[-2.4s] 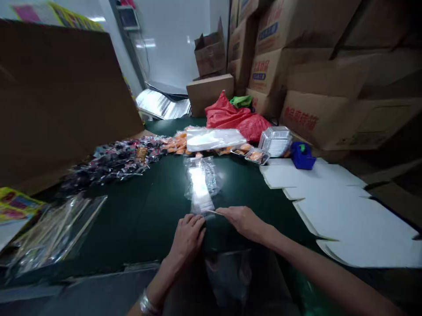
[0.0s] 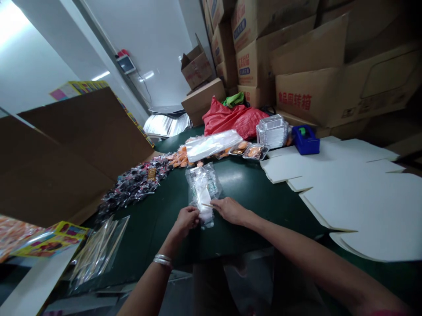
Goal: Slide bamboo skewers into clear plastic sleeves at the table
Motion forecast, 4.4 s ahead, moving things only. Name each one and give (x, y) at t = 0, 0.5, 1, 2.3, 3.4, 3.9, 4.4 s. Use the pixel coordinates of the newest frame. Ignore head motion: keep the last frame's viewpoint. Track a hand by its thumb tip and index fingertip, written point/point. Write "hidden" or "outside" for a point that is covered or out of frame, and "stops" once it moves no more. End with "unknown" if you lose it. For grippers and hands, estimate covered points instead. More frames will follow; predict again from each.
pair of bamboo skewers: (212, 205) (210, 207) hidden (217, 203) (223, 198) (221, 223) (217, 231)
stack of clear plastic sleeves: (203, 197) (202, 196) (194, 198) stops
left hand: (203, 210)/(198, 212) (205, 214)/(201, 212) (200, 211)/(198, 212) (224, 206)/(227, 206) (206, 220)/(208, 222) (203, 223)/(204, 221) (207, 222)/(209, 221)
right hand: (217, 209)/(209, 208) (215, 209)/(210, 208) (211, 196)/(209, 195) (214, 204)/(219, 201) (229, 202)/(228, 201) (237, 226)/(237, 234) (238, 244)/(231, 245)

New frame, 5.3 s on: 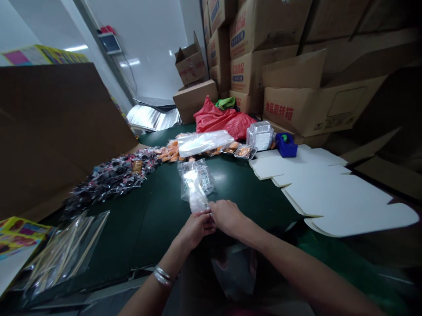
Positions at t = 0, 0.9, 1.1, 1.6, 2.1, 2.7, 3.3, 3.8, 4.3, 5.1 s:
pair of bamboo skewers: hidden (183, 199) (187, 187) (194, 226) (178, 210) (165, 231) (213, 256) (222, 264) (216, 262) (215, 260)
clear plastic sleeve: (196, 195) (184, 199) (187, 188) (194, 222) (177, 207) (165, 226) (210, 249) (223, 262) (218, 260) (216, 258)
stack of clear plastic sleeves: (194, 190) (194, 190) (194, 190) (200, 202) (196, 194) (195, 187) (193, 184) stops
left hand: (214, 217)/(214, 214) (182, 204)/(181, 211) (169, 180)/(165, 190) (187, 254)/(179, 272) (171, 222)/(169, 234) (134, 241)/(119, 253) (163, 198)/(157, 207) (197, 213)/(197, 219) (161, 212)/(168, 207) (178, 206)/(182, 209)
right hand: (214, 212)/(211, 211) (172, 171)/(169, 178) (191, 177)/(192, 185) (212, 197)/(206, 199) (197, 195)/(192, 190) (198, 187)/(193, 187) (180, 214)/(176, 211) (202, 222)/(192, 228) (199, 218)/(188, 212) (203, 223)/(192, 220)

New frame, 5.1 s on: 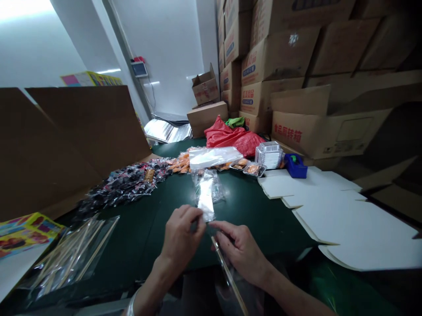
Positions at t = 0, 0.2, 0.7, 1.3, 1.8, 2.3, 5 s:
pair of bamboo skewers: (229, 275) (229, 268) (222, 275) (225, 285) (99, 285) hidden hidden
clear plastic sleeve: (229, 273) (230, 267) (223, 274) (227, 284) (102, 284) (109, 234) hidden
left hand: (194, 216)/(197, 219) (173, 244)/(171, 250) (209, 231)/(207, 227) (213, 242)/(212, 237) (118, 235)/(116, 240) (120, 203)/(124, 206) (198, 198)/(199, 192)
right hand: (217, 235)/(206, 231) (219, 231)/(213, 230) (214, 233)/(217, 238) (221, 249)/(225, 251) outside (223, 211)/(220, 215) (207, 187)/(207, 189)

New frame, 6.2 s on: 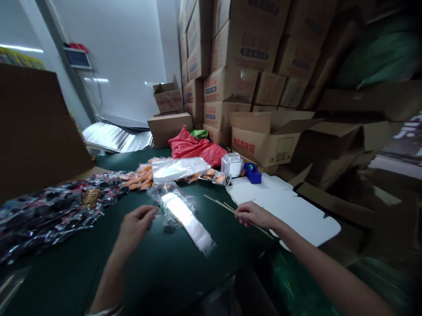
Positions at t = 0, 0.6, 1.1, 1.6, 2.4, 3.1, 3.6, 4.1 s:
pair of bamboo skewers: (237, 215) (237, 208) (241, 205) (223, 205) (227, 204) (196, 233) (190, 239) (188, 243)
left hand: (161, 210)/(162, 209) (237, 219)/(242, 221) (210, 244)/(207, 231) (188, 258)/(193, 240) (187, 220)/(181, 214) (185, 230)/(180, 244) (196, 251)/(193, 251) (189, 238)/(191, 248)
right hand: (236, 215)/(236, 219) (244, 211)/(238, 205) (238, 206)/(237, 214) (228, 211)/(226, 218) (231, 211)/(230, 216) (197, 234)/(195, 240) (197, 243)/(197, 251) (198, 249)/(196, 256)

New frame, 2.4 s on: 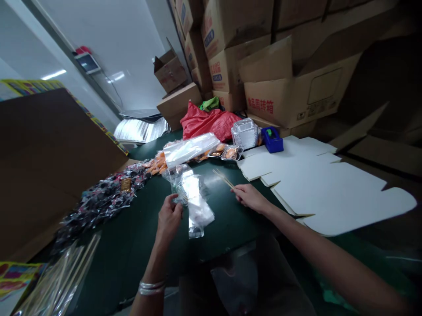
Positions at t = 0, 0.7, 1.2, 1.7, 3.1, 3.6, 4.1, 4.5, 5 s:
pair of bamboo skewers: (228, 183) (199, 212) (192, 218) (192, 221) (201, 226) (204, 214) (200, 211) (190, 212) (158, 211)
clear plastic sleeve: hidden hidden hidden hidden (191, 208) (193, 206) (195, 206) (190, 212) (159, 210)
left hand: (182, 203)/(180, 197) (184, 211)/(185, 221) (197, 228)/(195, 227) (191, 217)/(194, 225) (201, 223)/(200, 220) (207, 225)/(205, 220) (210, 226)/(211, 220) (198, 234)/(197, 230) (142, 217)/(134, 224)
right hand: (233, 190)/(231, 195) (200, 213)/(198, 218) (199, 221)/(199, 228) (201, 226)/(200, 231) (211, 236)/(210, 238) (213, 226)/(210, 220) (197, 219)/(201, 205) (190, 190)/(191, 191) (190, 201)/(188, 198)

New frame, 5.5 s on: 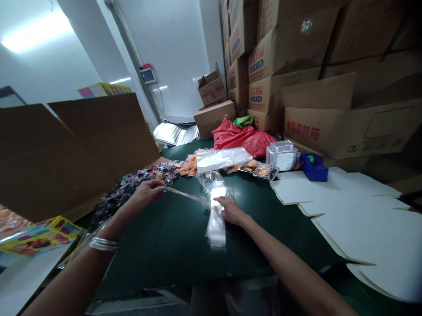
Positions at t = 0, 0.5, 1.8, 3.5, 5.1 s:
pair of bamboo skewers: (185, 195) (192, 198) (268, 288) (237, 293) outside
clear plastic sleeve: (187, 196) (193, 199) (266, 287) (237, 293) outside
left hand: (169, 188)/(167, 188) (184, 177)/(185, 180) (222, 206)/(224, 208) (203, 284)/(208, 275) (223, 282)/(222, 275)
right hand: (223, 209)/(214, 200) (187, 190)/(187, 174) (232, 215)/(219, 219) (235, 236)/(234, 242) (227, 296)/(220, 298)

